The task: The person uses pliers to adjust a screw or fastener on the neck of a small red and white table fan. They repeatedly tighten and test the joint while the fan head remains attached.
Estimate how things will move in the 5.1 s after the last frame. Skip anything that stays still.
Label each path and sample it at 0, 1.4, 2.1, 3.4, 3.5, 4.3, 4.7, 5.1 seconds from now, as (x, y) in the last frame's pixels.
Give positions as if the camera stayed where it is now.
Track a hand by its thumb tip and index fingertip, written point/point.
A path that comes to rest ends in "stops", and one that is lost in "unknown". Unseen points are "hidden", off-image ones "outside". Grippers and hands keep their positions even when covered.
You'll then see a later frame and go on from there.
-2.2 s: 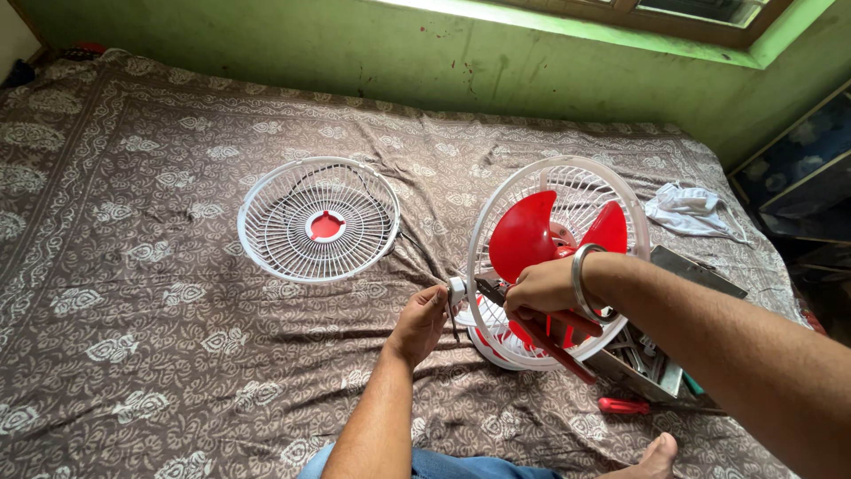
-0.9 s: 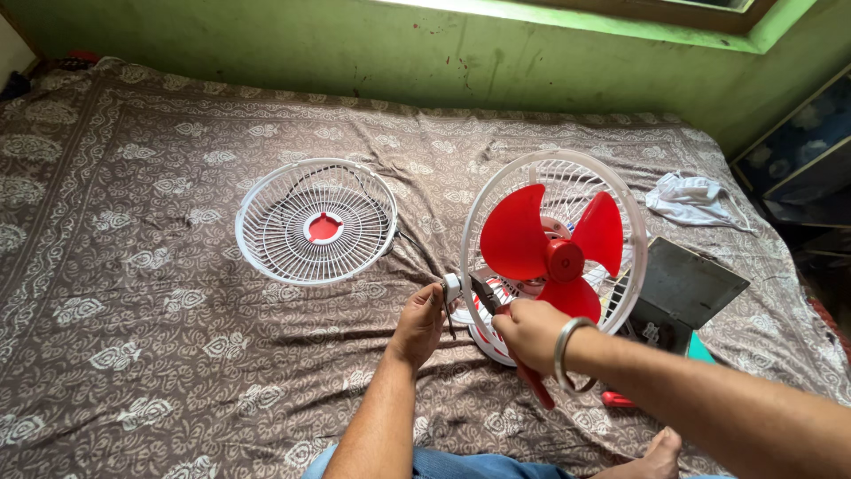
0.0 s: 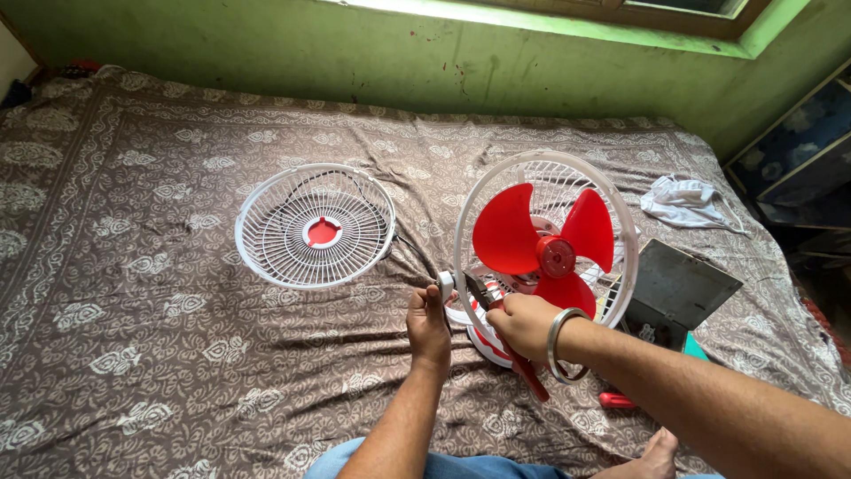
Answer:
left hand: (430, 288)/(440, 301) (430, 283)/(436, 298) (444, 298)/(433, 284) (448, 294)/(439, 285) (449, 295)/(440, 284) (443, 300)/(434, 282) (443, 294)/(436, 283) (445, 292)/(437, 286)

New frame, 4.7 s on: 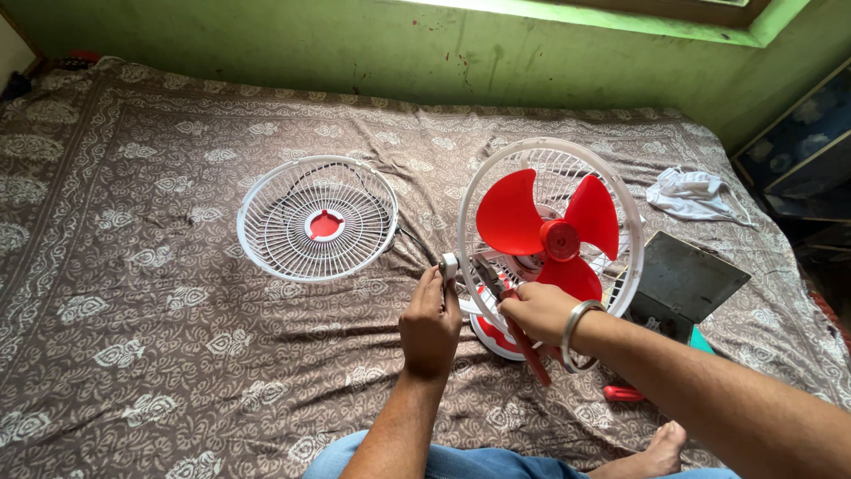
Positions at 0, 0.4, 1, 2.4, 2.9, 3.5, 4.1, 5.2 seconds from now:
red-handled pliers: (511, 317) (518, 317) (524, 309) (529, 301) (510, 320) (528, 342) (504, 428) (504, 428)
right hand: (505, 303)/(515, 318) (504, 298)/(515, 318) (500, 286)/(507, 298) (508, 271)/(525, 294) (501, 299)/(512, 322) (519, 336)/(521, 350) (509, 337)/(508, 329) (480, 250)/(476, 271)

